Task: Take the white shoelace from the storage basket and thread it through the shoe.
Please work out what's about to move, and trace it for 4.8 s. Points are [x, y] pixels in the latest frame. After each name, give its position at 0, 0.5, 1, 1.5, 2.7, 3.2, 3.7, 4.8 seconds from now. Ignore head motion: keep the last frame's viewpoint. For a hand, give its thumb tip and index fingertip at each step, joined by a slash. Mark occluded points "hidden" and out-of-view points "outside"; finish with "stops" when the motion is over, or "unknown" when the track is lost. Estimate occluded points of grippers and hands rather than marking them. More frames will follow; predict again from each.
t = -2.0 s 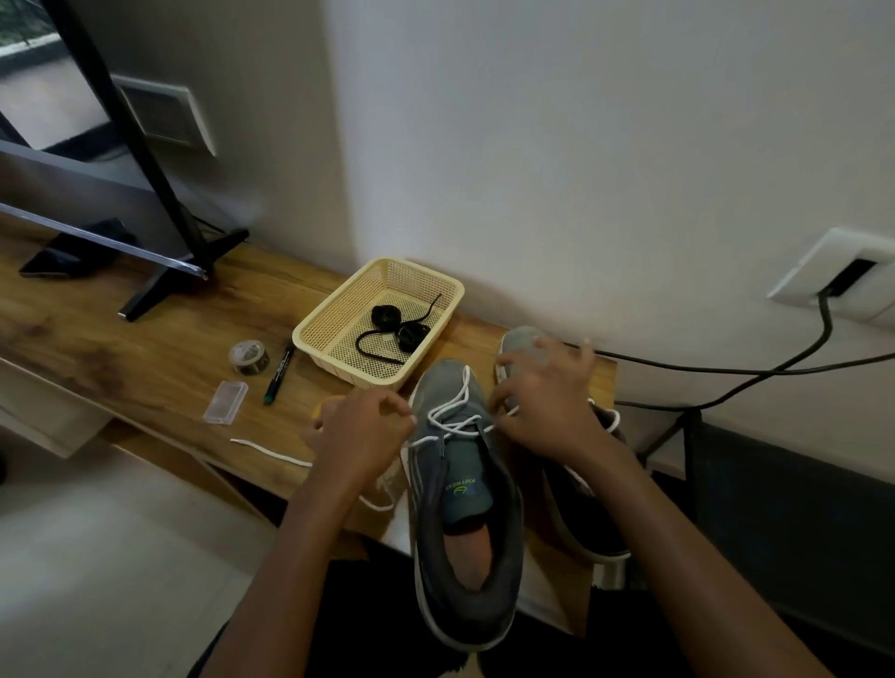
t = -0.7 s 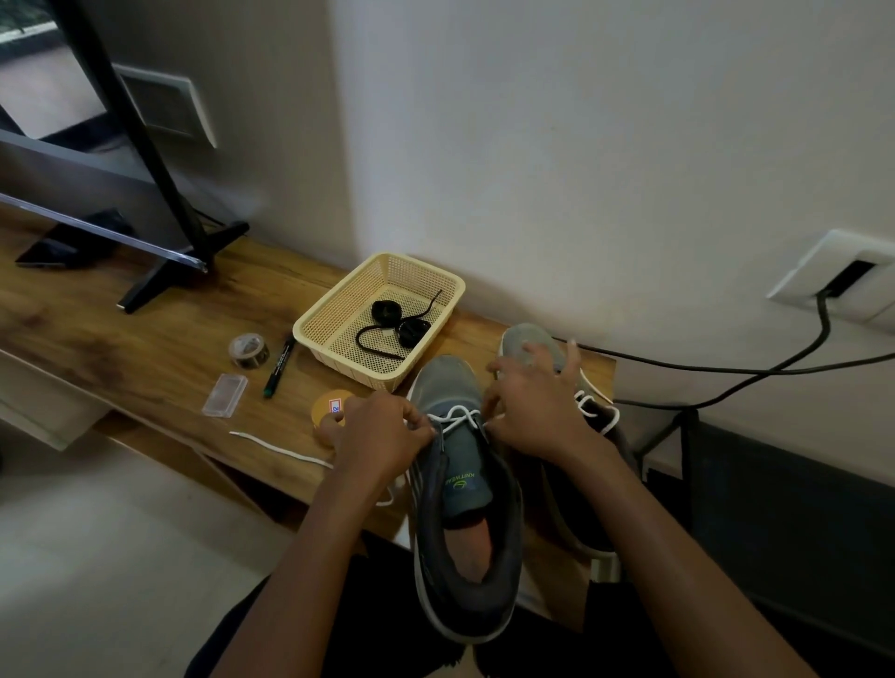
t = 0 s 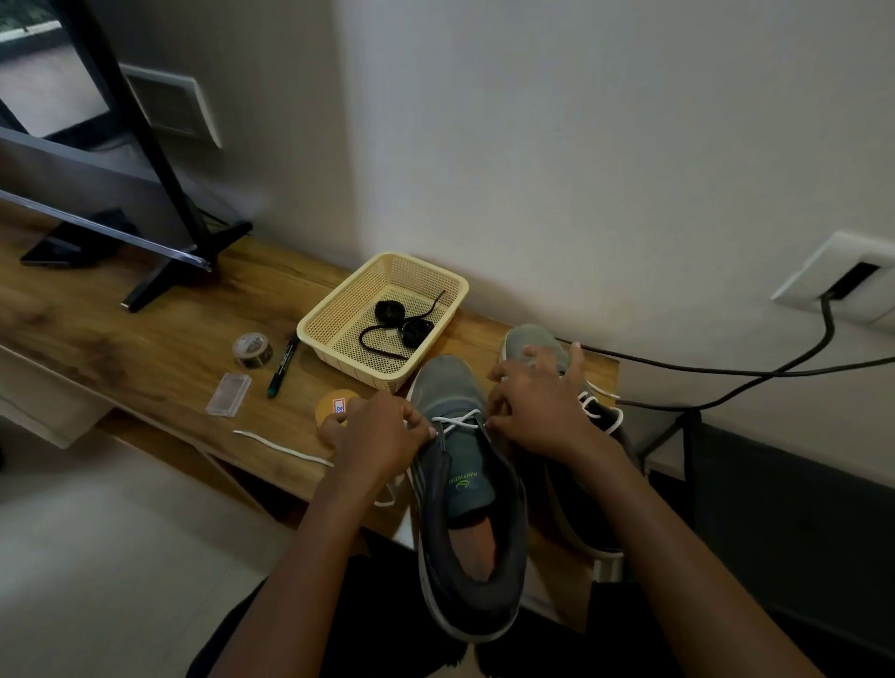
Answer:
white shoelace: [457, 421] [456, 411] [504, 334] [587, 224] [442, 418] [431, 423] [430, 426] [451, 418]
left hand: [431, 419]/[427, 435] [421, 404]/[417, 430] [538, 321]/[536, 303] [597, 232]/[600, 224] [453, 432]/[436, 436] [412, 441]/[420, 436] [419, 438]/[424, 431] [432, 428]/[425, 433]
right hand: [485, 412]/[486, 410] [501, 389]/[506, 396] [498, 317]/[497, 306] [590, 216]/[616, 180] [455, 398]/[450, 396] [458, 433]/[460, 439] [444, 427]/[444, 423] [460, 425]/[462, 390]

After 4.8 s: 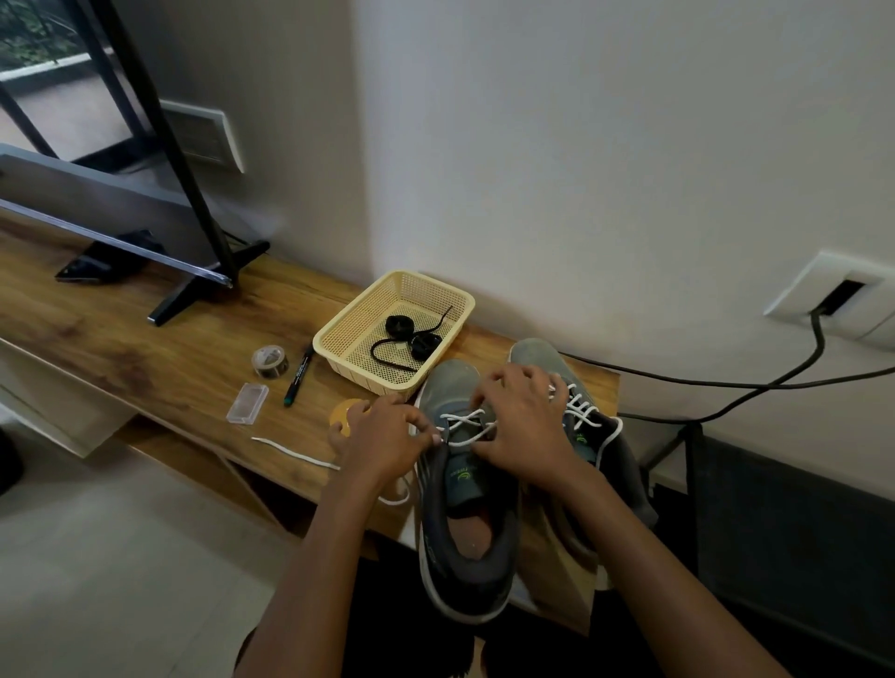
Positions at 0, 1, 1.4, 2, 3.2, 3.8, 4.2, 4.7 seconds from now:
white shoelace: [459, 426] [462, 424] [462, 427] [456, 427] [458, 427] [446, 433] [454, 426] [440, 398]
left hand: [441, 436]/[435, 440] [438, 428]/[432, 435] [434, 439]/[422, 453] [430, 429]/[430, 431] [439, 430]/[436, 438] [419, 424]/[399, 453] [430, 413]/[419, 444] [378, 274]/[400, 313]
right hand: [468, 433]/[469, 400] [477, 418]/[491, 410] [482, 419]/[503, 406] [486, 419]/[501, 410] [485, 421]/[499, 414] [479, 413]/[500, 419] [479, 388]/[483, 397] [477, 381]/[480, 388]

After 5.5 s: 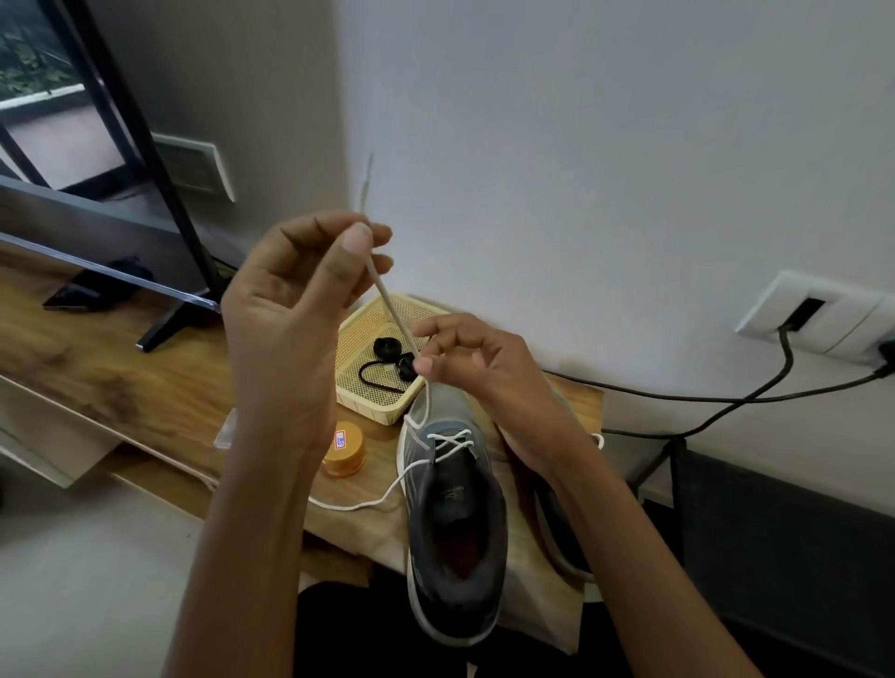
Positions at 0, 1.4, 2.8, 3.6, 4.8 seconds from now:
white shoelace: [420, 391] [460, 449] [460, 443] [456, 440] [471, 440]
grey sneaker: [453, 510] [457, 516] [464, 514] [464, 513] [474, 499]
left hand: [366, 236]/[365, 224] [454, 435]/[451, 426] [458, 447]/[462, 447] [467, 448]/[467, 451] [485, 464]/[440, 409]
right hand: [416, 368]/[419, 368] [469, 434]/[475, 440] [482, 439]/[470, 440] [478, 434]/[473, 437] [500, 426]/[499, 428]

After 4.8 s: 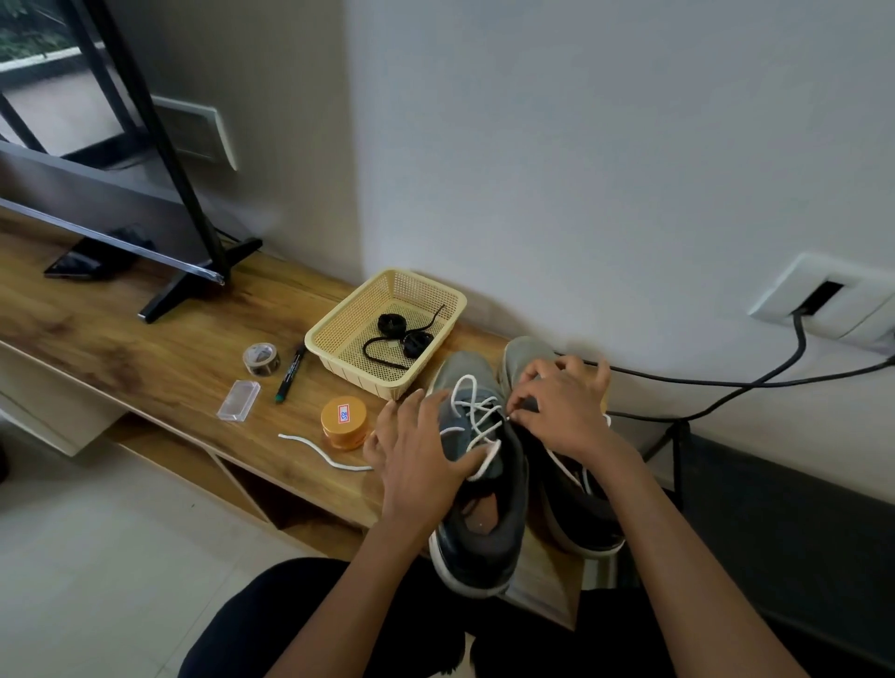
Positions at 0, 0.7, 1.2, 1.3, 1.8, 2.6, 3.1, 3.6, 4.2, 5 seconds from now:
white shoelace: [475, 417] [476, 415] [471, 414] [472, 413] [470, 408] [471, 410] [471, 411] [468, 408] [565, 265] [505, 416]
left hand: [489, 440]/[445, 385] [470, 444]/[455, 409] [436, 413]/[443, 411] [431, 410]/[438, 414] [447, 420]/[447, 425] [440, 410]/[432, 428] [436, 414]/[442, 423] [423, 414]/[433, 422] [559, 267]/[569, 263] [448, 371]/[452, 382]
right hand: [505, 404]/[503, 406] [563, 365]/[557, 367] [504, 405]/[502, 406] [531, 394]/[531, 396] [501, 409]/[492, 408] [534, 391]/[530, 394] [506, 404]/[507, 407] [514, 406]/[531, 415] [562, 221]/[551, 258] [506, 322]/[502, 304]

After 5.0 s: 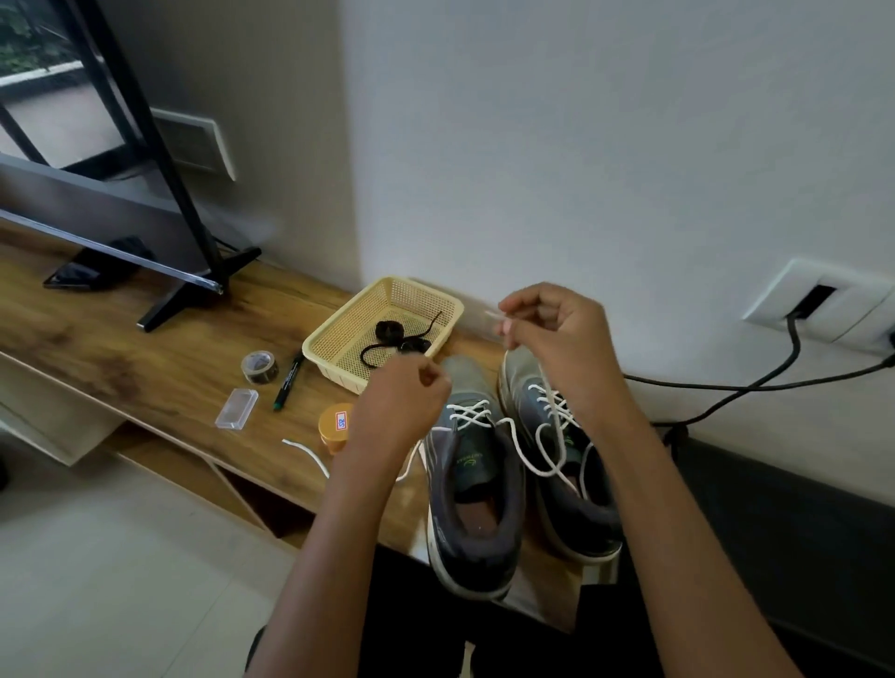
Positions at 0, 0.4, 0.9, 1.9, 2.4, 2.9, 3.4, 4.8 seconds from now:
white shoelace: [501, 422] [462, 421] [455, 419] [462, 414] [464, 418] [460, 416] [464, 419] [435, 428]
left hand: [444, 378]/[449, 389] [459, 441]/[447, 447] [430, 440]/[436, 442] [446, 451]/[458, 430] [453, 454]/[455, 433] [457, 457]/[450, 431] [445, 432]/[446, 442] [346, 411]/[352, 419]
right hand: [501, 329]/[497, 312] [466, 422]/[457, 422] [448, 424]/[444, 421] [474, 421]/[462, 435] [468, 426]/[462, 416] [467, 425]/[464, 430] [470, 422]/[465, 406] [499, 426]/[512, 426]

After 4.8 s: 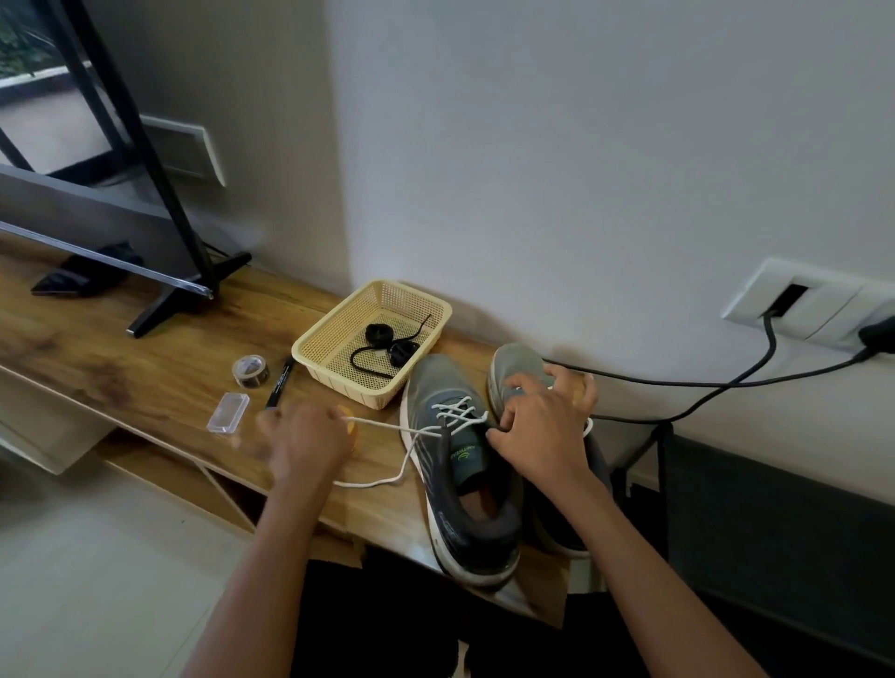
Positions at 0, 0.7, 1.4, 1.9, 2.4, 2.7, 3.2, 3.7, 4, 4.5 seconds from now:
white shoelace: [427, 428] [443, 424] [444, 417] [438, 412] [428, 390] [430, 390] [459, 411] stops
left hand: [338, 412]/[344, 421] [415, 421]/[411, 433] [415, 413]/[406, 423] [428, 371]/[413, 410] [344, 202]/[365, 244] [438, 251]/[440, 238] [461, 412]/[460, 404] [467, 423]/[467, 423] stops
right hand: [488, 425]/[501, 424] [486, 422]/[502, 425] [487, 383]/[499, 400] [436, 397]/[436, 392] [471, 371]/[464, 376] [483, 383]/[477, 395] [483, 417]/[486, 432] [478, 418]/[481, 424] [476, 425]/[486, 430] [479, 423]/[480, 420]

